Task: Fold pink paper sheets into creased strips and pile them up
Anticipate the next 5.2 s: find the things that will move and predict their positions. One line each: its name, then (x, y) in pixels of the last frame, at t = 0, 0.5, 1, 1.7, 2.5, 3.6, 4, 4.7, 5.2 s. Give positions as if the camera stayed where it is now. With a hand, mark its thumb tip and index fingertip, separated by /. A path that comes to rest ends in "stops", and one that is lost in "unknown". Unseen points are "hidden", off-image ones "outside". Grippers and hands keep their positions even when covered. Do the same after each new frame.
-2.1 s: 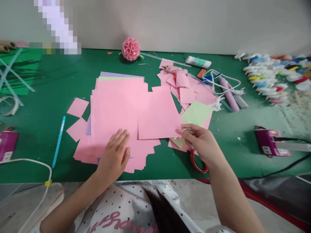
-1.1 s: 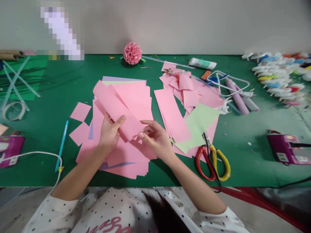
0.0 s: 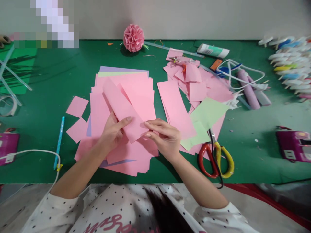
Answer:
pink paper sheet: (123, 109) (123, 109) (123, 108) (122, 108) (121, 106) (124, 101) (130, 100) (136, 99) (142, 102)
left hand: (135, 115)/(128, 103) (135, 116)/(127, 103) (135, 116)/(127, 104) (135, 116)/(127, 103) (135, 116)/(127, 103) (142, 124)/(128, 107) (139, 123)/(128, 106) (138, 121)/(133, 117) (142, 127)/(136, 132)
right hand: (144, 133)/(143, 125) (143, 134)/(142, 127) (142, 136)/(140, 130) (139, 137)/(139, 128) (141, 135)/(141, 130) (142, 126)/(141, 119) (147, 122)/(147, 115) (149, 118)/(151, 113) (151, 116)/(152, 112)

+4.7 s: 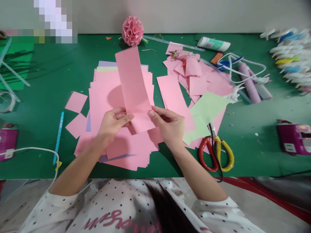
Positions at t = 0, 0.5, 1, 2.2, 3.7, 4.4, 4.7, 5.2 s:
pink paper sheet: (135, 93) (141, 96) (142, 93) (126, 93) (130, 100) (136, 102) (134, 102) (132, 106)
left hand: (137, 115)/(132, 111) (141, 121)/(136, 126) (147, 126)/(138, 132) (133, 112)/(129, 105) (132, 110)/(129, 109) (135, 111)/(131, 111) (130, 107)/(123, 114) (133, 110)/(129, 107)

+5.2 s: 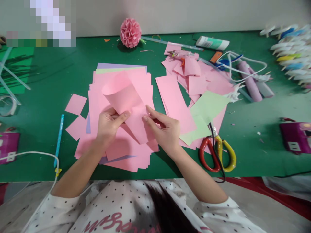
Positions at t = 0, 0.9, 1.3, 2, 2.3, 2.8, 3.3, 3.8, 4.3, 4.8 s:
pink paper sheet: (131, 107) (135, 112) (136, 111) (138, 115) (137, 115) (139, 117) (137, 121) (136, 124) stops
left hand: (132, 112)/(129, 108) (134, 114)/(132, 111) (130, 109)/(126, 114) (128, 108)/(124, 114) (126, 106)/(121, 112) (127, 106)/(123, 111) (126, 107)/(122, 109) (129, 109)/(128, 110) (124, 105)/(124, 110) (121, 104)/(120, 110)
right hand: (145, 118)/(144, 107) (148, 116)/(145, 107) (149, 116)/(147, 107) (148, 116)/(146, 107) (146, 117)/(144, 109) (147, 117)/(145, 108) (145, 119)/(142, 110) (143, 119)/(140, 113) (145, 119)/(142, 113) (145, 119)/(143, 112)

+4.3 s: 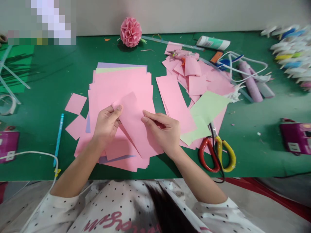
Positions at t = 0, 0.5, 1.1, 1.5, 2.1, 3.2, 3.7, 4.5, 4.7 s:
pink paper sheet: (137, 124) (138, 125) (137, 125) (141, 139) (141, 139) (141, 136) (141, 139) (141, 142) (141, 141)
left hand: (124, 104)/(124, 109) (121, 103)/(120, 110) (118, 101)/(117, 110) (131, 110)/(129, 115) (137, 116)/(126, 121) (137, 117)/(131, 121) (135, 116)/(130, 120) (128, 108)/(124, 114) (127, 107)/(127, 113)
right hand: (145, 119)/(142, 112) (144, 119)/(143, 112) (144, 119)/(143, 114) (144, 115)/(146, 118) (145, 115)/(146, 118) (150, 110)/(150, 117) (146, 112)/(147, 119) (145, 116)/(145, 121) (145, 115)/(146, 121)

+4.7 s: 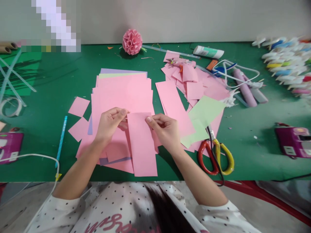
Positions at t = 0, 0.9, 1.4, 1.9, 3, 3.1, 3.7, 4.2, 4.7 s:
pink paper sheet: (142, 143) (143, 142) (145, 140) (145, 140) (136, 139) (133, 141) (131, 146) (135, 146) (133, 145)
left hand: (129, 110)/(129, 116) (139, 122)/(128, 131) (140, 124)/(132, 131) (143, 127)/(130, 134) (140, 127)/(134, 136) (143, 134)/(133, 142) (143, 140)/(137, 146) (143, 138)/(135, 144) (137, 136)/(133, 142)
right hand: (146, 118)/(147, 124) (147, 117)/(148, 123) (150, 115)/(151, 121) (153, 112)/(154, 120) (154, 117)/(156, 108) (147, 124)/(148, 115) (148, 138)/(148, 138) (161, 124)/(162, 127) (150, 126)/(151, 130)

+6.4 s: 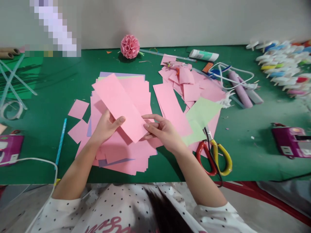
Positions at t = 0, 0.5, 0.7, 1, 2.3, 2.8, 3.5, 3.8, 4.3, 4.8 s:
pink paper sheet: (121, 108) (113, 110) (115, 112) (115, 111) (121, 105) (121, 107) (125, 111) (126, 113) (126, 117) (123, 110)
left hand: (128, 117)/(126, 107) (123, 117)/(131, 113) (127, 118)/(131, 111) (125, 115)/(129, 111) (126, 117)/(127, 117) (125, 116)/(127, 116) (135, 126)/(133, 117) (135, 127)/(133, 122) (134, 131)/(136, 128) (124, 122)/(127, 123)
right hand: (143, 124)/(142, 119) (131, 142)/(134, 115) (127, 147)/(132, 113) (135, 134)/(134, 117) (137, 128)/(145, 107) (143, 125)/(143, 114) (145, 124)/(138, 116) (142, 125)/(137, 123) (143, 126)/(138, 128) (148, 121)/(145, 124)

